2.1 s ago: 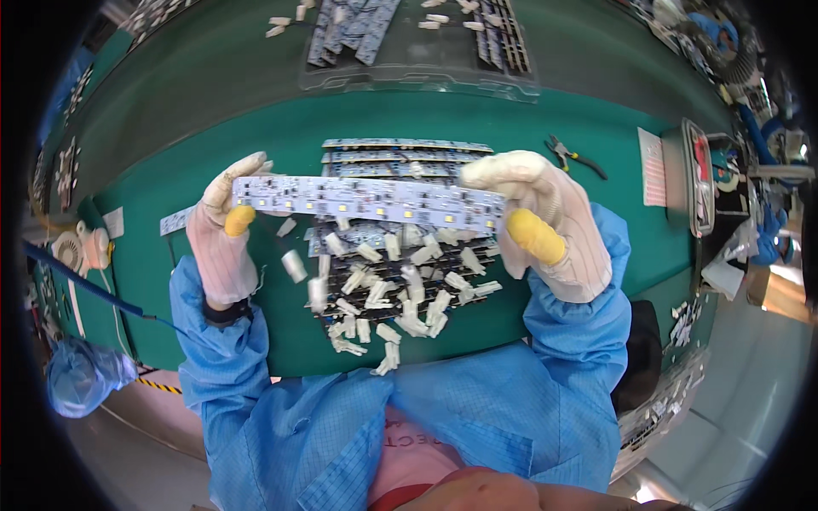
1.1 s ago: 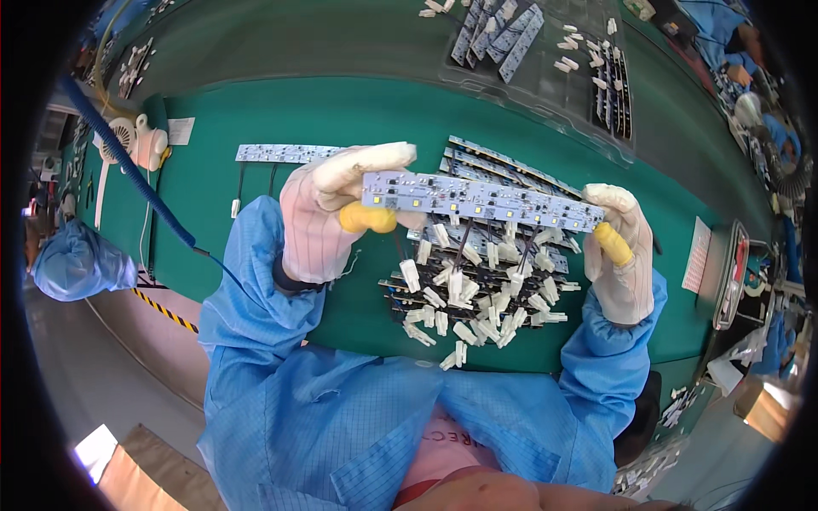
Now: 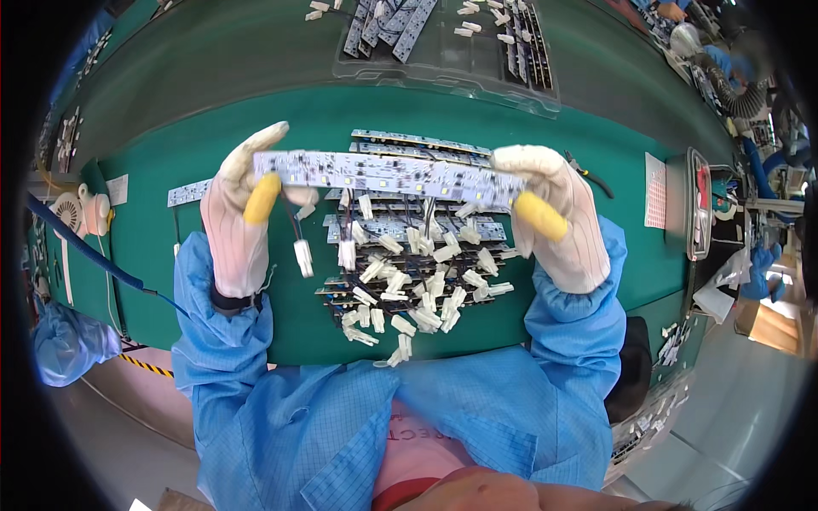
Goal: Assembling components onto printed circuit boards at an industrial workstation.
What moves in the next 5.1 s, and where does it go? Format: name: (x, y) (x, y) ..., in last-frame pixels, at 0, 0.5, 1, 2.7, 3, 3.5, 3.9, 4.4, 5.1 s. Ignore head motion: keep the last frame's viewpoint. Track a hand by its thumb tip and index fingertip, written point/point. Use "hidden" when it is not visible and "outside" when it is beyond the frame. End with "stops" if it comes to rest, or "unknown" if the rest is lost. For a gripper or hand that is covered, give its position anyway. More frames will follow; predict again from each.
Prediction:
long LED circuit board with wires: (389, 175) (411, 179) (401, 181) (226, 159) stops
long LED circuit board with wires: hidden hidden hidden (416, 194) (413, 195) (404, 198) (404, 197) (398, 230) hidden
left hand: (284, 173)/(288, 130) (293, 178)/(305, 165) (271, 173)/(301, 154) (336, 234)/(339, 177) (336, 241)/(331, 180) (305, 213)/(304, 162) (286, 193)/(286, 155) (327, 235)/(318, 180) (276, 188)/(285, 168)
right hand: (522, 196)/(502, 160) (541, 184)/(514, 186) (541, 166)/(507, 177) (517, 188)/(513, 156) (540, 180)/(520, 155) (528, 203)/(520, 177) (535, 212)/(512, 175) (486, 221)/(479, 194) (475, 129)/(485, 113)

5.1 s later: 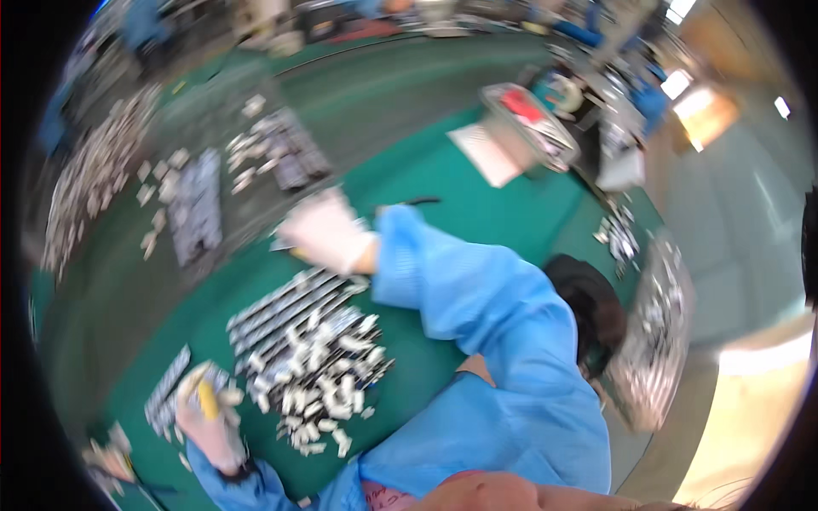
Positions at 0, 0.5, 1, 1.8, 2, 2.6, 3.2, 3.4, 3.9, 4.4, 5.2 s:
short LED circuit board with wire: hidden hidden hidden hidden hidden (214, 360) (267, 369) (278, 354) (282, 360) (281, 358) (274, 351)
short LED circuit board: (286, 239) (348, 232) stops
left hand: (204, 382)/(202, 365) (170, 356)/(180, 347) (167, 378)/(167, 367) (166, 397)/(173, 383) (175, 387)/(168, 367) (195, 356)/(216, 340) (284, 374)/(254, 341) (285, 383)/(260, 339) (289, 387)/(256, 352) (278, 379)/(248, 349) (264, 371)/(256, 353)
right hand: (295, 249)/(293, 231) (627, 73)/(628, 70) (627, 116)/(637, 123) (608, 124)/(612, 122) (571, 78)/(567, 65) outside (275, 364)/(251, 328) (294, 346)/(276, 320) (308, 361)/(282, 330) (308, 365)/(291, 323) (300, 349)/(278, 326)

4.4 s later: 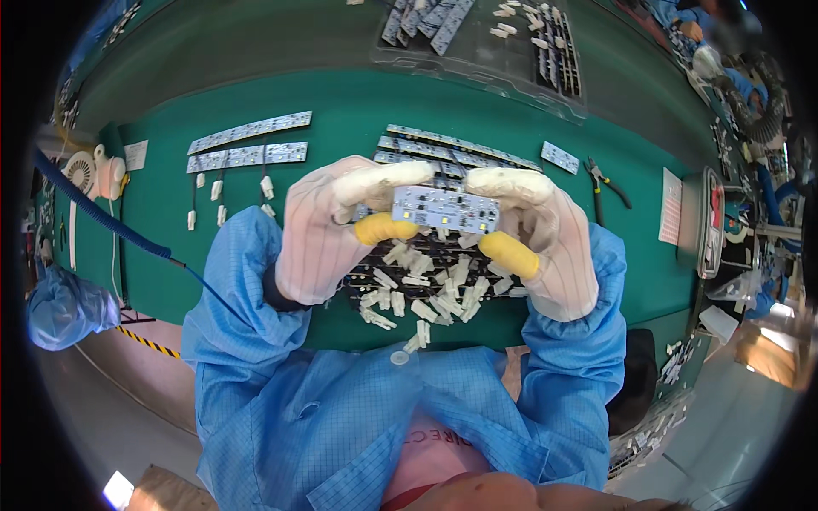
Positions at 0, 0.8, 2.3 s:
short LED circuit board with wire: (446, 210) (443, 197) (556, 165)
left hand: (416, 225)/(418, 170) (412, 207)/(416, 180) (343, 230)/(374, 167)
right hand: (478, 243)/(483, 187) (475, 219)/(471, 178) (552, 185)/(549, 149)

